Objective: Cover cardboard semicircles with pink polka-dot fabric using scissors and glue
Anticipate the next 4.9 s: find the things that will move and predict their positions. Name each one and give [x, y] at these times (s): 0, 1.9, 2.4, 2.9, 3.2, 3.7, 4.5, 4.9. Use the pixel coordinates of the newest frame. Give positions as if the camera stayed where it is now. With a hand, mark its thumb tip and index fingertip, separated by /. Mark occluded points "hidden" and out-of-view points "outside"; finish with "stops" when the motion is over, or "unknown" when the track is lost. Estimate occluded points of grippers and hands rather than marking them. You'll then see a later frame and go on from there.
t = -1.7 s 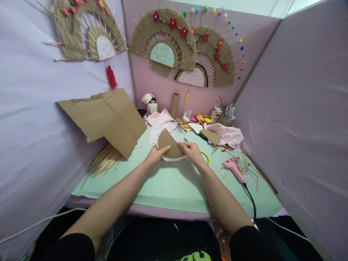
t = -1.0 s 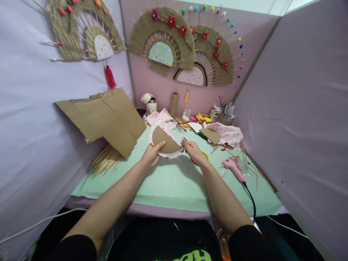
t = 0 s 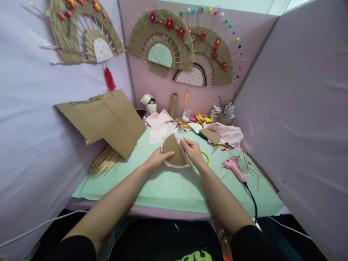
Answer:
fabric-edged cardboard semicircle: [174, 153] [161, 141] [162, 141] [167, 147] [171, 151] [173, 153] [171, 153] [167, 157]
left hand: [175, 153]/[177, 146] [160, 140]/[161, 135] [160, 141]/[161, 135] unknown

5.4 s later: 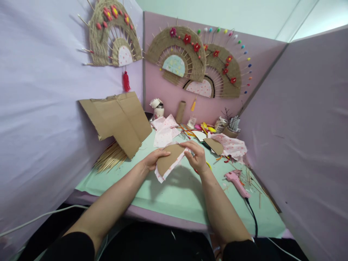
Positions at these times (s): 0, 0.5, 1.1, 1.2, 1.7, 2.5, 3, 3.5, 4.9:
fabric-edged cardboard semicircle: [170, 160] [176, 160] [176, 164] [176, 163] [175, 162] [174, 162] [171, 168] [166, 179] [171, 172]
left hand: [171, 153]/[175, 153] [176, 159]/[178, 156] [176, 161]/[178, 159] [176, 161]/[178, 159] [177, 159]/[178, 158] [173, 147]/[176, 148] [179, 152]/[178, 150] [174, 156]/[170, 160] [173, 151]/[170, 155]
right hand: [184, 151]/[180, 145] [193, 139]/[186, 142] [187, 147]/[189, 155] [187, 147]/[188, 155] [187, 147]/[188, 155] [182, 149]/[183, 155] [175, 155]/[175, 156] [171, 158]/[175, 146] [173, 156]/[175, 160]

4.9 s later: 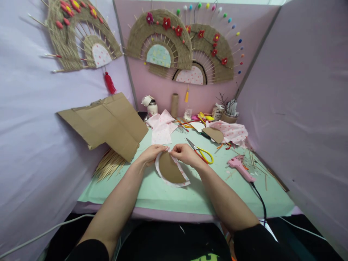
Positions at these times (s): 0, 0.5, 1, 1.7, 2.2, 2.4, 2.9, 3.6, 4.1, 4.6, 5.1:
fabric-edged cardboard semicircle: [171, 170] [171, 169] [159, 160] [164, 147] [163, 149] [163, 149] [161, 146] [167, 152] [168, 168] [170, 175] [177, 132]
red and yellow scissors: [200, 152] [200, 152] [198, 152] [180, 142] [175, 147] [175, 147] [176, 148] [195, 144] [194, 151] [198, 151] [198, 151]
left hand: [170, 148]/[168, 152] [171, 148]/[171, 151] [159, 142]/[161, 142] [154, 134]/[155, 134] [157, 138]/[159, 139] [158, 139]/[160, 140] [159, 139]/[160, 140] [156, 137]/[157, 138] [165, 147]/[166, 148] [174, 153]/[173, 157] [168, 149]/[173, 143]
right hand: [171, 153]/[173, 156] [171, 149]/[174, 154] [200, 158]/[202, 157] [179, 148]/[183, 140] [174, 152]/[177, 145] [174, 152]/[177, 147] [175, 153]/[182, 153] [196, 147]/[200, 150] [189, 145]/[189, 148] [174, 154]/[175, 153] [189, 139]/[194, 140]

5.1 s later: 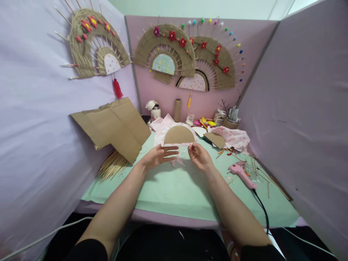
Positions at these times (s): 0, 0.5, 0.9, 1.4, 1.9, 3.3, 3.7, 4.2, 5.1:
fabric-edged cardboard semicircle: [179, 136] [161, 139] [160, 139] [162, 140] [162, 141] [163, 143] [164, 143] [165, 144] [168, 146]
pink hot glue gun: [242, 175] [242, 175] [242, 175] [243, 169] [235, 161] [189, 167] [190, 166] [194, 165] [197, 164]
left hand: [169, 152]/[175, 146] [165, 141]/[168, 141] [165, 142]/[166, 139] [166, 143]/[168, 141] [165, 142]/[166, 140] [167, 144]/[168, 143] [168, 144]/[169, 142] [169, 145]/[169, 142] [170, 147]/[171, 143]
right hand: [191, 143]/[195, 144] [184, 147]/[186, 147] [229, 156]/[230, 155] [242, 169]/[247, 172] [238, 161]/[225, 162] [196, 174]/[192, 178] [197, 173]/[195, 180] [198, 172]/[195, 179] [201, 171]/[198, 181]

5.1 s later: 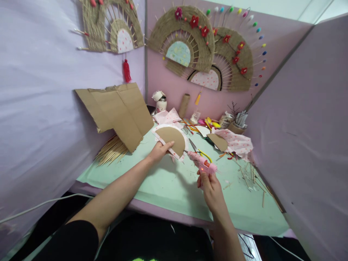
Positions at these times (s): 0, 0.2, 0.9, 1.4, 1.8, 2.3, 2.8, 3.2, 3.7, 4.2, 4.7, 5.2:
fabric-edged cardboard semicircle: [171, 140] [172, 140] [174, 143] [176, 146] [177, 148] [171, 139] [167, 132] [168, 134] [166, 133] [165, 133] [170, 136] [169, 135]
pink hot glue gun: [202, 163] [203, 163] [205, 163] [206, 163] [207, 163] [237, 176] [239, 182] stops
left hand: [174, 142]/[175, 138] [175, 142]/[175, 138] [176, 146]/[178, 141] [178, 148]/[181, 144] [180, 151]/[181, 146] [173, 140]/[175, 138] [168, 136]/[169, 133] [171, 137]/[171, 133] [171, 137]/[170, 132] [171, 137]/[169, 133] [175, 141]/[174, 136] [175, 141]/[174, 138]
right hand: [202, 171]/[197, 180] [203, 170]/[198, 179] [204, 170]/[200, 181] [205, 170]/[200, 182] [207, 170]/[203, 182] [236, 179]/[243, 180] [191, 136]/[186, 138] [181, 138]/[181, 142] [184, 138]/[181, 146] [178, 141]/[177, 138] [187, 137]/[182, 140] [186, 139]/[181, 141]

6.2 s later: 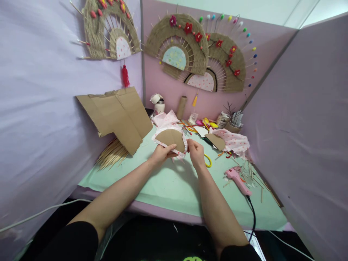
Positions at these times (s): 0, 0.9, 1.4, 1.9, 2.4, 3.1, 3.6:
left hand: [177, 145]/[176, 140] [179, 148]/[177, 141] [178, 146]/[176, 140] [176, 144]/[175, 139] [175, 143]/[173, 136] [177, 145]/[175, 138] [172, 140]/[171, 134]
right hand: [189, 139]/[183, 144] [189, 139]/[186, 147] [189, 138]/[186, 149] [185, 140]/[184, 149] [187, 139]/[183, 147] [184, 141]/[183, 146] [181, 143]/[179, 147]

